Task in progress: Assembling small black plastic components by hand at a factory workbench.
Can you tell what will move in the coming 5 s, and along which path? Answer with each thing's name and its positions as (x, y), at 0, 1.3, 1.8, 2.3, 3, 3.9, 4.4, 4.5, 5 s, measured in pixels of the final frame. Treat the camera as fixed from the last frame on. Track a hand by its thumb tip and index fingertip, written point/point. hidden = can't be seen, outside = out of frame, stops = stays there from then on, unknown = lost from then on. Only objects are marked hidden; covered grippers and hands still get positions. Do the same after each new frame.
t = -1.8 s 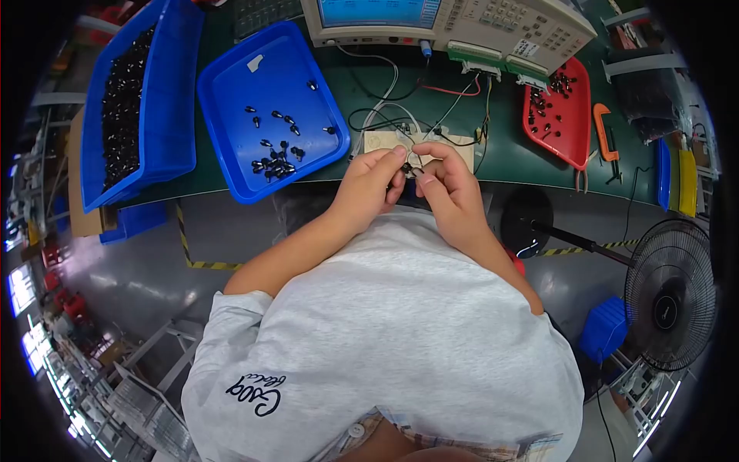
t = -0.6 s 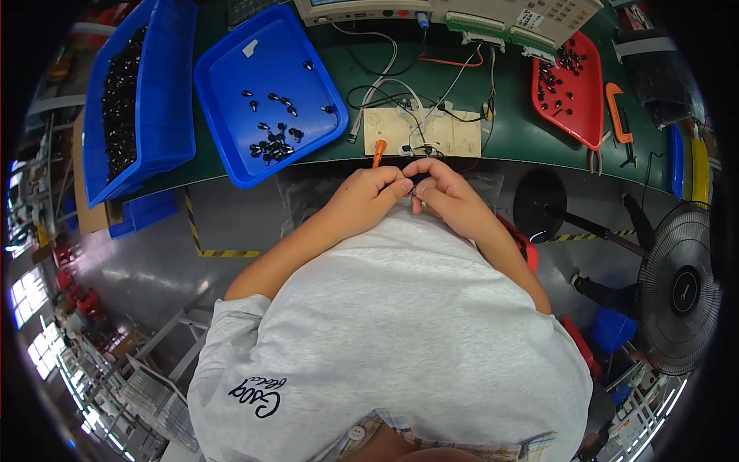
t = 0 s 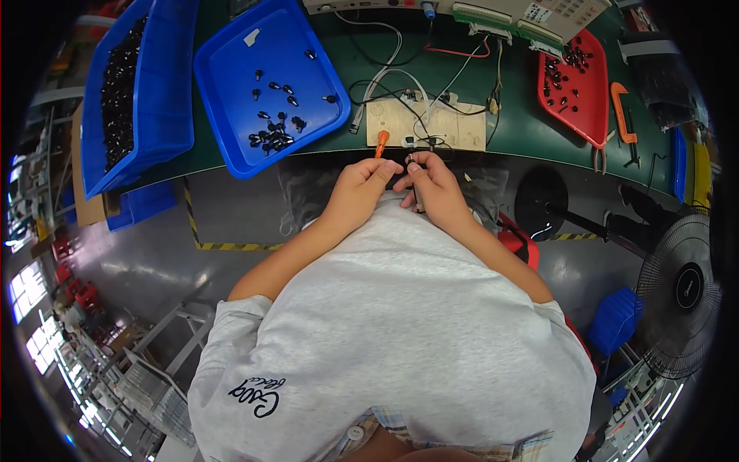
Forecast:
slim metal hand tool: (417, 194) (412, 170) hidden hidden hidden hidden hidden hidden (387, 199)
left hand: (393, 164)/(402, 169) (389, 162)/(398, 171) (374, 218)/(376, 215) (360, 220)/(355, 221) (341, 261)/(345, 254) (345, 183)/(373, 202) (385, 182)/(397, 193) (384, 179)/(394, 193) (370, 178)/(383, 200)
right hand: (409, 166)/(405, 163) (415, 155)/(407, 159) (391, 165)/(394, 169) (399, 155)/(405, 156) (414, 161)/(414, 150) (364, 224)/(362, 210) (391, 200)/(394, 188) (390, 197)/(395, 185) (389, 204)/(378, 174)

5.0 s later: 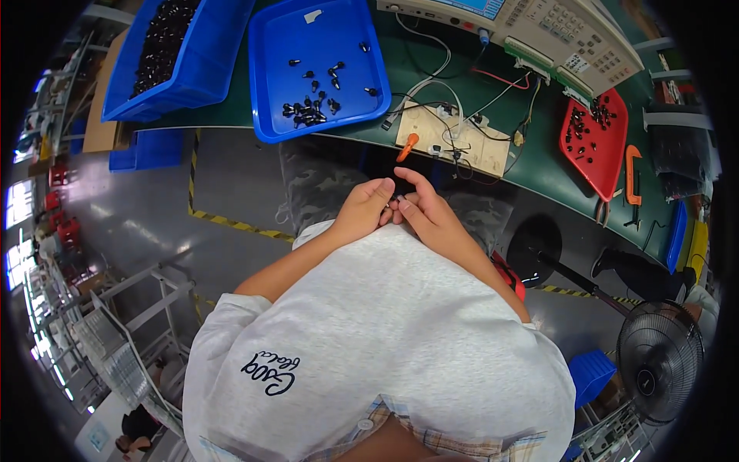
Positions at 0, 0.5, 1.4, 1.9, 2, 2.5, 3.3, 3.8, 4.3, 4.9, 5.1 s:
slim metal hand tool: (401, 200) (403, 206) hidden hidden hidden hidden hidden (407, 197) (420, 218) (429, 179) hidden
left hand: (389, 176)/(395, 201) (393, 181)/(399, 200) (361, 163)/(360, 197) (378, 158)/(367, 185) (375, 158)/(366, 185) (392, 181)/(401, 177) (403, 183)/(405, 196) (396, 183)/(397, 199) (404, 205)/(407, 196) (376, 188)/(378, 183) (372, 188)/(374, 185)
right hand: (403, 204)/(398, 174) (396, 211)/(393, 180) (419, 156)/(408, 160) (420, 151)/(409, 157) (419, 152)/(408, 156) (423, 173)/(425, 165) (404, 194)/(410, 188) (413, 198)/(400, 176) (411, 200)/(394, 189) (434, 163)/(421, 166) (439, 162)/(427, 165)

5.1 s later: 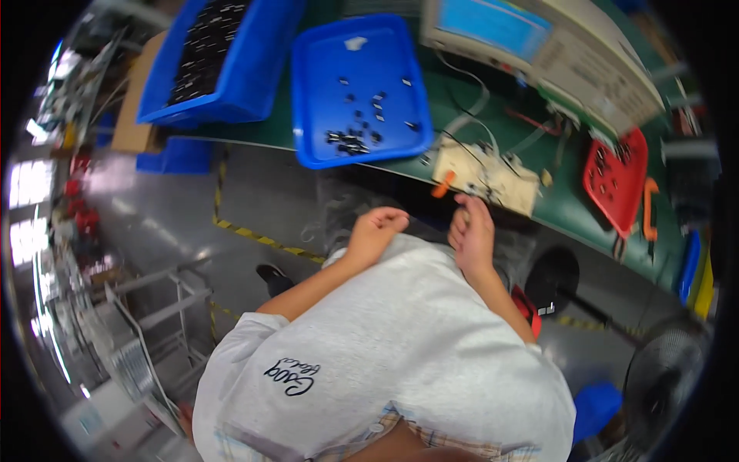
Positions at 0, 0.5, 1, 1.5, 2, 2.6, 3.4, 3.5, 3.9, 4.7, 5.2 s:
left hand: (405, 219)/(406, 216) (419, 219)/(418, 218) (436, 208)/(438, 219) (427, 194)/(438, 221) (438, 206)/(440, 224) (440, 213)/(442, 224) (434, 207)/(446, 214) (434, 206)/(446, 213) (439, 212)/(448, 218) (427, 204)/(436, 215) (431, 205)/(437, 214)
right hand: (471, 199)/(459, 201) (475, 197)/(462, 200) (458, 208)/(452, 211) (420, 238)/(424, 225) (444, 219)/(447, 219) (460, 221)/(453, 207) (454, 224)/(442, 200) (456, 223)/(442, 200) (457, 220)/(442, 203) (469, 201)/(458, 201) (472, 200)/(462, 206)

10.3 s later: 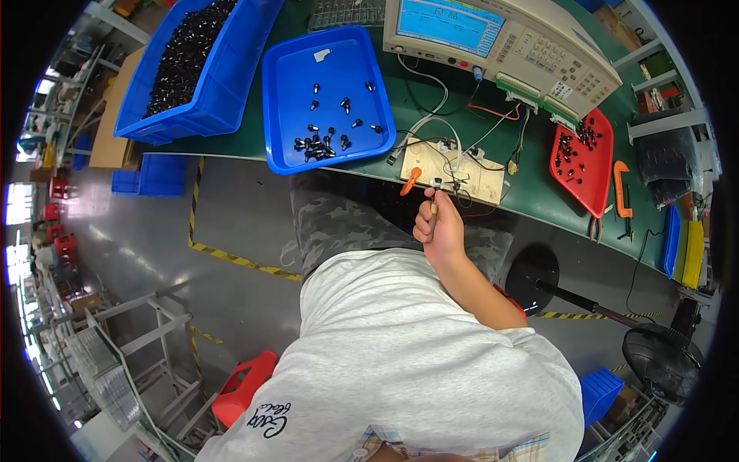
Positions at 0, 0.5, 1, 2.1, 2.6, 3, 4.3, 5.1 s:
slim metal hand tool: (433, 208) (434, 207) hidden hidden (428, 226) (424, 237) hidden hidden
right hand: (440, 192)/(428, 194) (441, 193)/(427, 193) (424, 184)/(416, 192) (420, 222)/(427, 217) (432, 228)/(429, 209) (428, 238)/(427, 207) (447, 188)/(437, 192) (441, 187)/(431, 192)

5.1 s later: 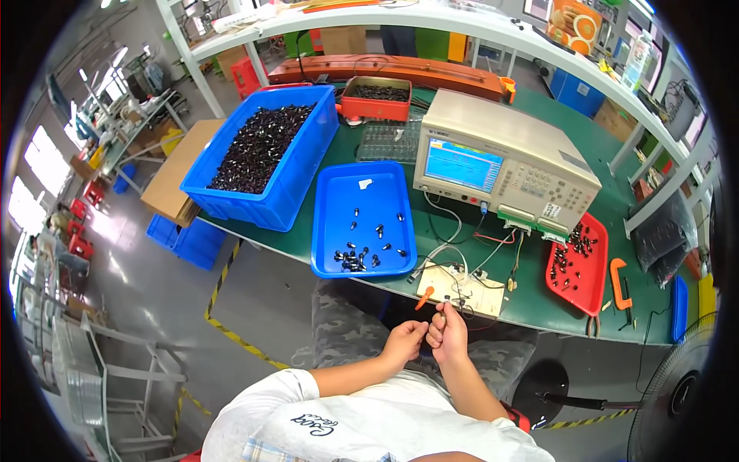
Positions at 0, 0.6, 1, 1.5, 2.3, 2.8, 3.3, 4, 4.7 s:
slim metal hand tool: hidden hidden (427, 330) (432, 323) (441, 312) (441, 315) hidden hidden hidden
handful of small black components: hidden hidden (414, 327) hidden hidden (408, 346) (400, 343) hidden hidden
left hand: (423, 322)/(423, 333) (408, 324)/(413, 335) (408, 315)/(416, 329) (421, 329)/(422, 337) (413, 327)/(421, 333) (415, 329)/(419, 336) (398, 321)/(412, 328) (412, 331)/(420, 334) (414, 328)/(420, 333)
right hand: (449, 304)/(441, 309) (445, 320)/(437, 322) (428, 333)/(426, 313) (424, 341)/(422, 320) (444, 310)/(435, 311) (445, 308)/(435, 308) (436, 318)/(431, 315) (408, 348)/(411, 345) (419, 338)/(423, 334)

